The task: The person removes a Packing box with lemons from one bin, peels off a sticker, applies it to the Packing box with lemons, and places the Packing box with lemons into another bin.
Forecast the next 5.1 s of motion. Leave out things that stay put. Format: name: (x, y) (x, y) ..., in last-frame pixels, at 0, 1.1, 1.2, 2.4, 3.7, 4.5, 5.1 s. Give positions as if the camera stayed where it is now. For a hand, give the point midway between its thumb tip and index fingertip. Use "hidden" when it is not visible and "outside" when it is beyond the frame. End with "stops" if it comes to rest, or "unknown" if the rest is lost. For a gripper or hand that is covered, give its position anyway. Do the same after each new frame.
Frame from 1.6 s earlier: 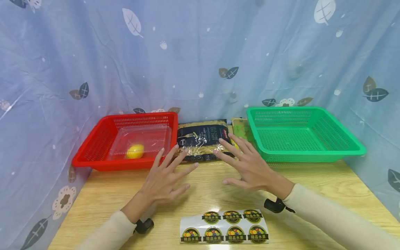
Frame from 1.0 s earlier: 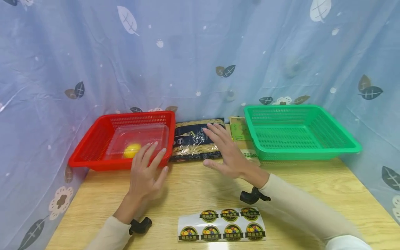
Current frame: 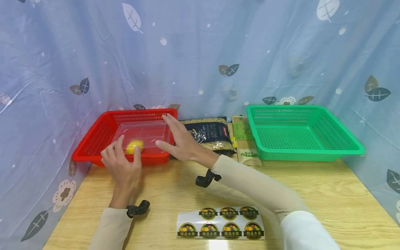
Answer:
clear plastic box with lemon: (140, 138) (140, 138) (140, 138) (133, 138) (130, 125) (144, 114) (171, 124)
left hand: (128, 142) (95, 156) stops
right hand: (159, 128) (153, 117) (153, 118) (156, 128) (159, 111) (184, 96) (208, 104)

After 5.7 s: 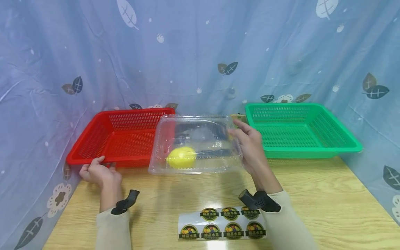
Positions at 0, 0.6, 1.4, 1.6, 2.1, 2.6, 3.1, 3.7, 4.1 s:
clear plastic box with lemon: (197, 144) (206, 155) (212, 166) (212, 166) (212, 170) stops
left hand: (95, 160) (95, 160) (94, 159) (94, 158) (96, 159) (112, 164) (140, 161) (169, 164) (184, 183)
right hand: (233, 123) (240, 137) (240, 148) (240, 149) (240, 153) (241, 153) (242, 150) (234, 161) (225, 182)

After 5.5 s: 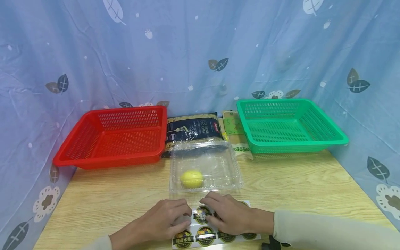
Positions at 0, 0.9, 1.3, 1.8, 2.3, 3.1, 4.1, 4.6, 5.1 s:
left hand: (191, 223) (194, 219) (194, 217) (194, 217) (194, 217) (194, 217) (193, 218) (193, 218) (190, 214)

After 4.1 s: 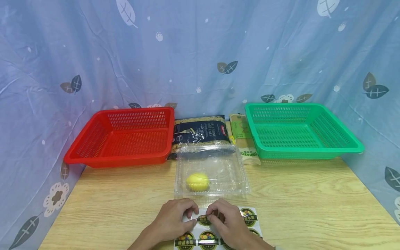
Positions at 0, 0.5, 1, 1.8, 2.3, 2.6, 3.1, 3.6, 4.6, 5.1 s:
round black and gold fruit sticker: (204, 219) (203, 221) (202, 218) (206, 208) (211, 194) (210, 185) (209, 177) (211, 170) (212, 162) (212, 163)
left hand: (197, 221) (197, 222) (194, 217) (200, 213) (202, 199) (203, 189) (201, 178) (204, 173) (206, 167) (205, 167)
right hand: (208, 218) (207, 219) (207, 218) (211, 207) (218, 192) (217, 184) (217, 176) (217, 169) (215, 159) (214, 160)

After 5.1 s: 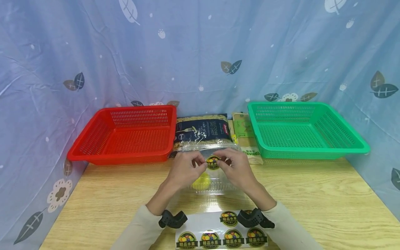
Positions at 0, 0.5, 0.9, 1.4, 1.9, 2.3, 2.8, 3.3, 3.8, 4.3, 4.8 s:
left hand: (207, 166) (207, 167) (207, 167) (206, 167) (205, 167) (205, 165) (206, 164) (201, 161) (189, 157) (183, 162) (183, 166)
right hand: (216, 159) (215, 160) (214, 162) (216, 161) (217, 165) (216, 163) (214, 160) (226, 150) (250, 137) (282, 128) (319, 127)

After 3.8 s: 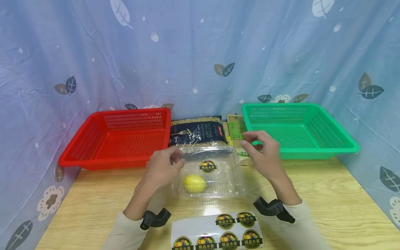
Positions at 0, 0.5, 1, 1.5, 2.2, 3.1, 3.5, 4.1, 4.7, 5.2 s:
clear plastic box with lemon: (208, 172) (208, 172) (208, 172) (208, 172) (208, 172) (208, 173) (209, 171) (214, 169) (226, 157) (240, 139)
round black and gold fruit sticker: (208, 167) (208, 167) (208, 167) (208, 167) (208, 167) (208, 167) (209, 165) (213, 163) (224, 150) (237, 132)
left hand: (183, 160) (178, 164) (178, 169) (179, 172) (181, 169) (180, 167) (180, 166) (184, 163) (192, 150) (205, 133)
right hand: (244, 139) (275, 129) (311, 127) (335, 134) (345, 146) (350, 148) (348, 148) stops

